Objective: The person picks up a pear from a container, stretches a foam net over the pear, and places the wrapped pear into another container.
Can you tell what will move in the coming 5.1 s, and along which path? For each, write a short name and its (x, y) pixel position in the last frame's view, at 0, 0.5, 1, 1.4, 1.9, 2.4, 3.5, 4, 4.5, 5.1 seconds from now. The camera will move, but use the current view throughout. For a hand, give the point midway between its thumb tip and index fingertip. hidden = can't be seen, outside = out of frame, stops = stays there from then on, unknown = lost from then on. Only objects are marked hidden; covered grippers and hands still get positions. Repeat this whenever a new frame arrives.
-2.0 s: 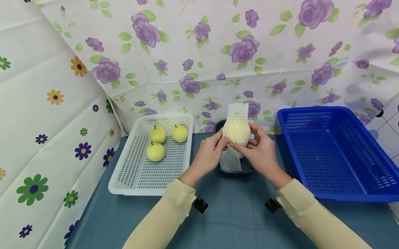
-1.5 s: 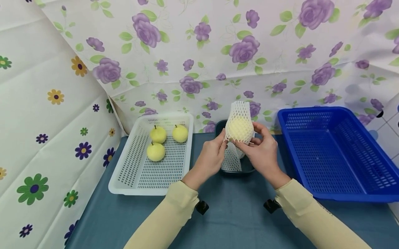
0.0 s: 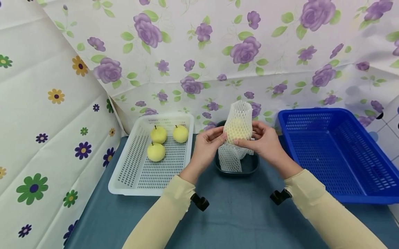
yellow pear in white foam net: (239, 126) (256, 123) (287, 107) (308, 105) (315, 109) (311, 115) (300, 126) (299, 126) stops
left hand: (223, 131) (238, 127) (264, 132) (282, 140) (290, 145) (292, 145) (291, 146) (291, 146) (291, 146) (278, 137)
right hand: (237, 131) (251, 126) (280, 112) (301, 109) (309, 113) (308, 118) (297, 131) (294, 132) (292, 132) (302, 114)

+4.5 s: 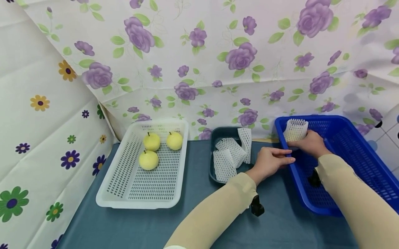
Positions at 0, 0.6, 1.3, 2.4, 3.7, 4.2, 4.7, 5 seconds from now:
left hand: (288, 154) (275, 145) (238, 133) (209, 160) (116, 149) (118, 155) stops
right hand: (289, 139) (299, 121) (270, 118) (222, 158) (175, 140) (165, 145) (152, 153) (147, 158)

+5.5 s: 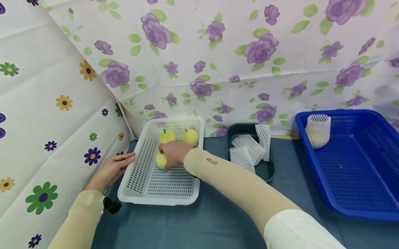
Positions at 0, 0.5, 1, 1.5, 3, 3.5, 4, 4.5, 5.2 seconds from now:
yellow pear: (164, 160) (167, 171) (170, 176) (169, 165) (261, 147) (263, 159) (256, 178) (253, 193) (258, 194)
left hand: (135, 155) (135, 155) (135, 155) (135, 155) (136, 148) (177, 135) (232, 170) (243, 191) (250, 192)
right hand: (161, 160) (161, 169) (168, 176) (167, 165) (255, 144) (257, 156) (249, 176) (246, 191) (251, 193)

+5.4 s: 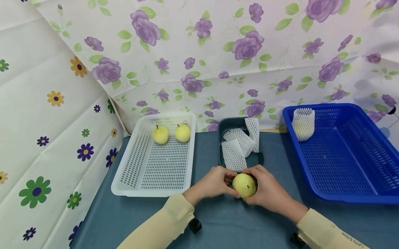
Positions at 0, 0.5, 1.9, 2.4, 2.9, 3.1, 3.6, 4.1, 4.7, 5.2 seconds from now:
left hand: (238, 184) (235, 186) (235, 186) (227, 175) (221, 145) (219, 143) (218, 148) stops
right hand: (239, 185) (236, 186) (239, 185) (245, 184) (251, 158) (250, 150) (240, 147) (236, 151) (232, 154) (235, 149)

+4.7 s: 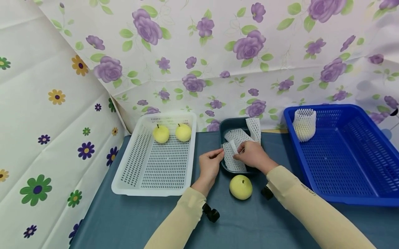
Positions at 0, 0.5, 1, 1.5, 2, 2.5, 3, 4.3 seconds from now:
white foam net sleeve: (234, 156) (235, 154) (236, 149) (238, 148) (239, 141) (234, 134) (233, 132) (227, 142)
left hand: (221, 150) (221, 150) (221, 149) (216, 143) (220, 140) (227, 141) (229, 139) (231, 142)
right hand: (233, 154) (235, 149) (237, 143) (239, 140) (243, 135) (246, 135) (242, 137) (243, 137)

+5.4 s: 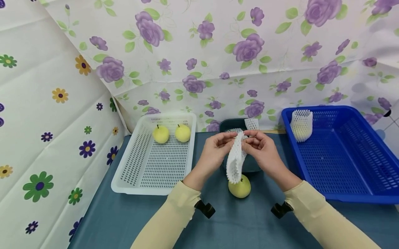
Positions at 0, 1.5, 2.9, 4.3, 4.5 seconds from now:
white foam net sleeve: (236, 158) (240, 172) (240, 182) (239, 189) (239, 189)
left hand: (233, 137) (232, 167) (221, 175) (225, 182) (225, 183)
right hand: (239, 138) (241, 169) (246, 181) (239, 179) (240, 180)

